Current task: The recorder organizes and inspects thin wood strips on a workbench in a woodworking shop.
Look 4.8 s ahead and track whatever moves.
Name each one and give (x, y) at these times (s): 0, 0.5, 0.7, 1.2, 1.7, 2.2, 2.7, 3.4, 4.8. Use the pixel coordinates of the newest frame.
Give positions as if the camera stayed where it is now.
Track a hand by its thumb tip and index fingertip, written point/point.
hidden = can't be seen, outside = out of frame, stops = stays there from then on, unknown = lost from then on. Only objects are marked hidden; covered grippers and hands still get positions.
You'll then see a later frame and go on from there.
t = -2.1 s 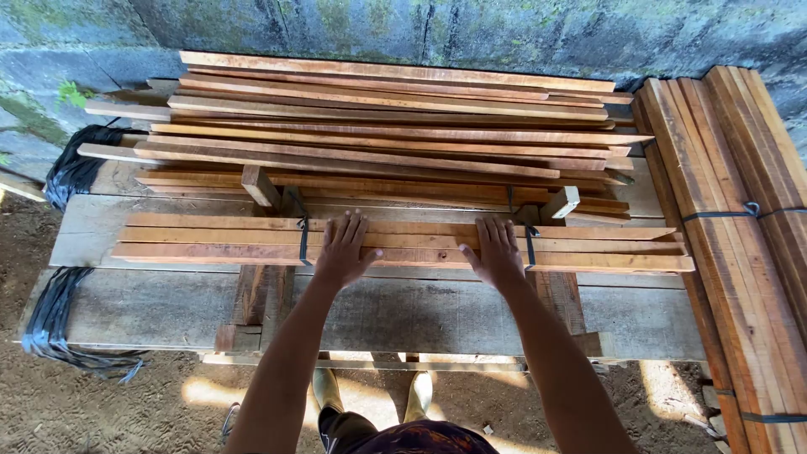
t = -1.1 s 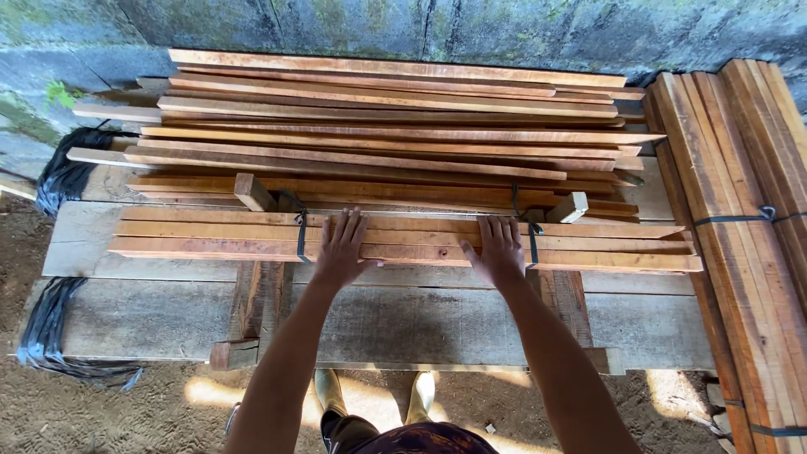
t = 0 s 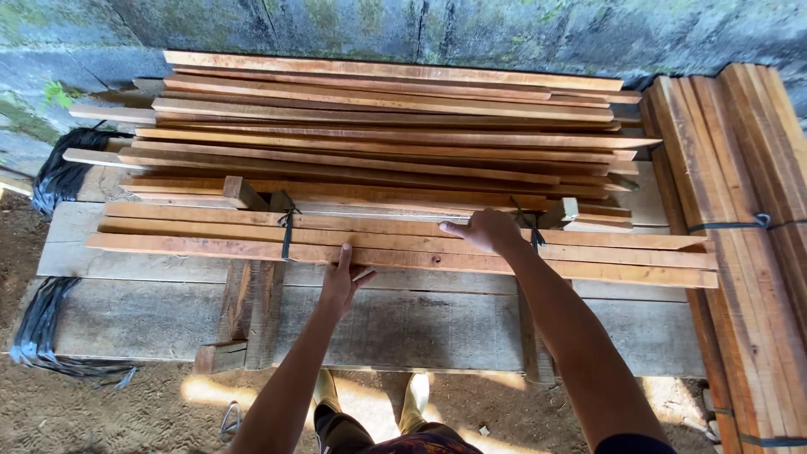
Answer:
tied bundle of wood strips: (403, 245) (423, 235) (442, 229) (495, 212) (652, 251) (768, 324) (781, 331) (754, 319) (755, 306)
left hand: (346, 244)/(349, 252) (360, 244)/(359, 234) (369, 230)/(363, 213) (445, 194)/(435, 176) (641, 204)/(629, 188) outside/(765, 271) outside/(771, 260) outside/(750, 254) (797, 296)/(754, 249)
right hand: (443, 228)/(478, 249) (503, 242)/(533, 254) (533, 252)/(561, 244) (565, 288)/(601, 279) (736, 339)/(769, 311) outside outside outside outside

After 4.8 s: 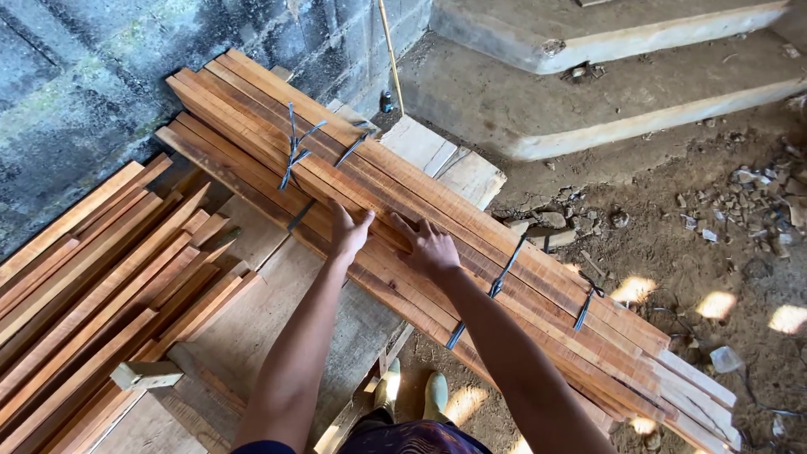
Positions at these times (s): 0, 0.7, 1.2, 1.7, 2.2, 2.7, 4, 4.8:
tied bundle of wood strips: (385, 217) (386, 212) (392, 209) (397, 191) (422, 155) stops
left hand: (369, 210)/(327, 198) (391, 232)/(382, 207) (398, 235)/(391, 209) (328, 281)/(324, 259) (157, 450)/(143, 418) outside outside outside
right hand: (398, 255)/(395, 217) (402, 261)/(399, 221) (402, 255)/(399, 218) (387, 254)/(386, 226) (207, 402)/(206, 353) outside outside/(71, 448) (104, 435)/(84, 421)

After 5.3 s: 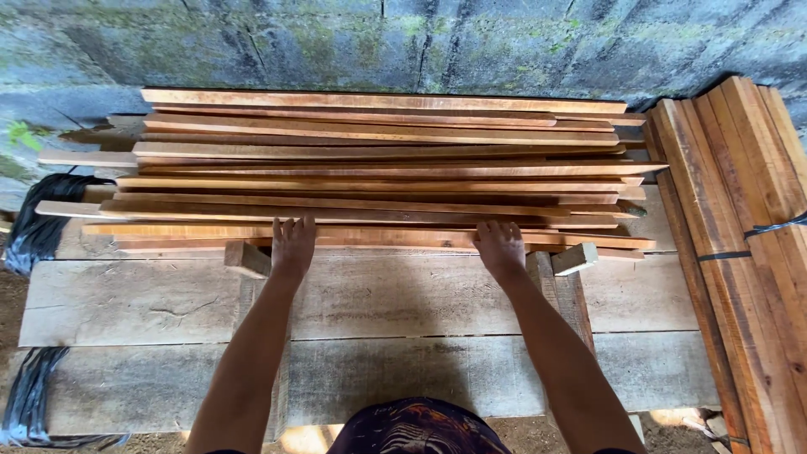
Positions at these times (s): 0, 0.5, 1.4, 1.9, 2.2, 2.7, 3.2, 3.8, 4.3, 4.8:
thin orange-brown wood strip: (378, 233) (384, 214) (395, 352) (407, 384) (400, 385) (408, 387) (399, 377) (399, 384) (403, 385) (412, 387)
left hand: (315, 234)/(306, 225) (307, 225)/(293, 218) (330, 377)/(322, 363) (347, 405)/(342, 390) (351, 422)/(345, 392) (354, 417)/(342, 395) (346, 397)/(333, 390) (357, 416)/(343, 392) (351, 414)/(334, 395) (415, 411)/(403, 400)
right hand: (478, 243)/(482, 230) (504, 228)/(515, 218) (531, 373)/(533, 360) (520, 402)/(518, 390) (500, 418)/(511, 387) (506, 414)/(513, 388) (505, 401)/(518, 386) (501, 409)/(506, 387) (514, 412)/(523, 390) (446, 417)/(452, 403)

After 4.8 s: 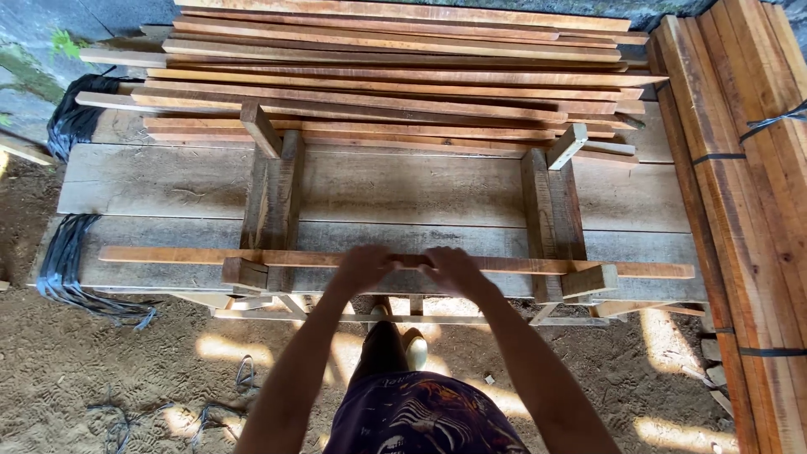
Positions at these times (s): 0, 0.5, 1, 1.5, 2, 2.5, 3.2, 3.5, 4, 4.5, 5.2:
thin yellowish wood strip with a knot: (386, 86) (386, 86) (386, 86) (386, 86) (386, 86) (386, 86) (386, 86) (386, 86) (386, 86) (386, 86) (369, 73)
left hand: (396, 267)/(386, 263) (329, 264)/(320, 252) (389, 265)/(383, 262) (314, 249)/(302, 259) (314, 248)/(302, 259) (331, 259)/(310, 255) (276, 270)/(277, 238) (305, 269)/(266, 238) (313, 194)/(304, 184) (309, 136)/(307, 115) (321, 75)/(318, 66)
right hand: (423, 270)/(430, 264) (486, 275)/(493, 257) (434, 277)/(436, 257) (511, 258)/(516, 264) (507, 255)/(516, 267) (502, 263)/(517, 251) (538, 295)/(539, 242) (508, 272)/(533, 247) (505, 192)/(511, 191) (481, 135)/(483, 125) (456, 78)/(462, 63)

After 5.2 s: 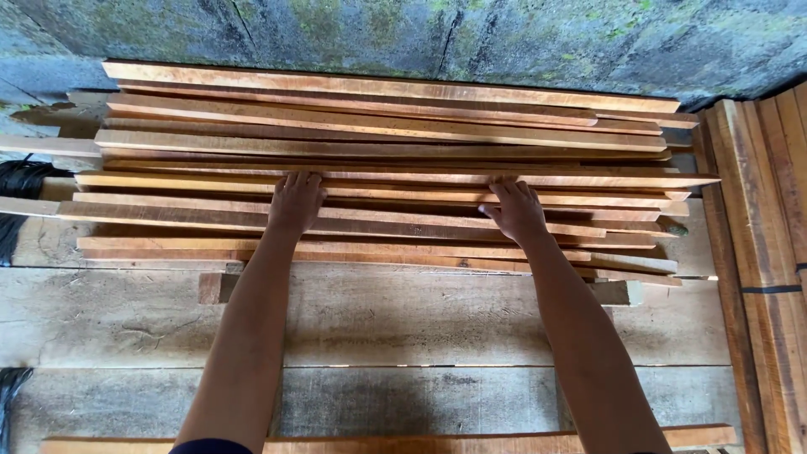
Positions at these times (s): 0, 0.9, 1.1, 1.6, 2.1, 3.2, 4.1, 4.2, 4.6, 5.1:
thin yellowish wood strip with a knot: (378, 192) (388, 201) (388, 222) (413, 342) (409, 450) (398, 432) stops
left hand: (321, 193)/(317, 181) (321, 211)/(310, 180) (316, 217)/(307, 199) (314, 349)/(311, 326) outside/(323, 449) (299, 453)/(302, 429) (304, 452)/(290, 431) (302, 445)/(293, 425) (290, 444)/(289, 428) (301, 441)/(288, 423)
right hand: (484, 208)/(491, 188) (501, 225)/(513, 201) (511, 241)/(526, 232) (536, 371)/(563, 355) outside/(540, 438) (543, 452)/(542, 426) outside/(554, 431) outside/(548, 432) outside/(558, 430) outside/(559, 437)

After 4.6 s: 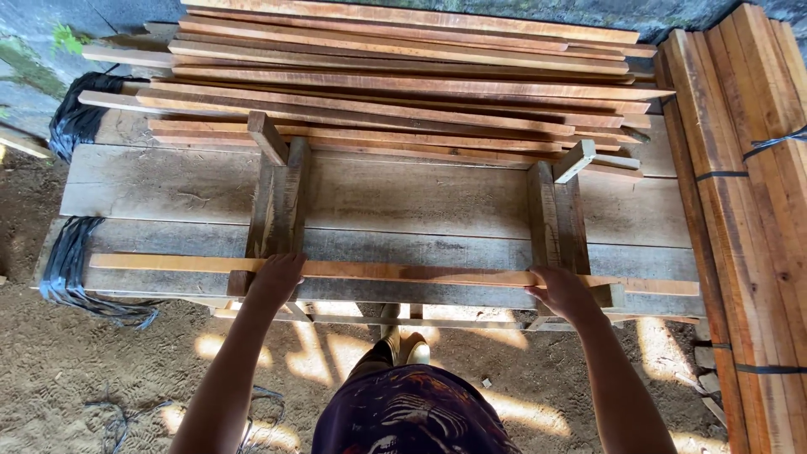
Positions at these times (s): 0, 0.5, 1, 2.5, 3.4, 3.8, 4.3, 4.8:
left hand: (301, 281)/(300, 266) (310, 273)/(300, 251) (295, 280)/(296, 263) (298, 273)/(300, 267) (330, 247)/(304, 255) (330, 183)/(328, 180) (315, 108)/(314, 93) (309, 99)/(302, 92)
right hand: (532, 293)/(531, 272) (523, 286)/(529, 267) (535, 293)/(534, 275) (543, 292)/(542, 288) (501, 264)/(520, 264) (488, 188)/(498, 186) (479, 126)/(477, 111) (468, 122)/(473, 108)

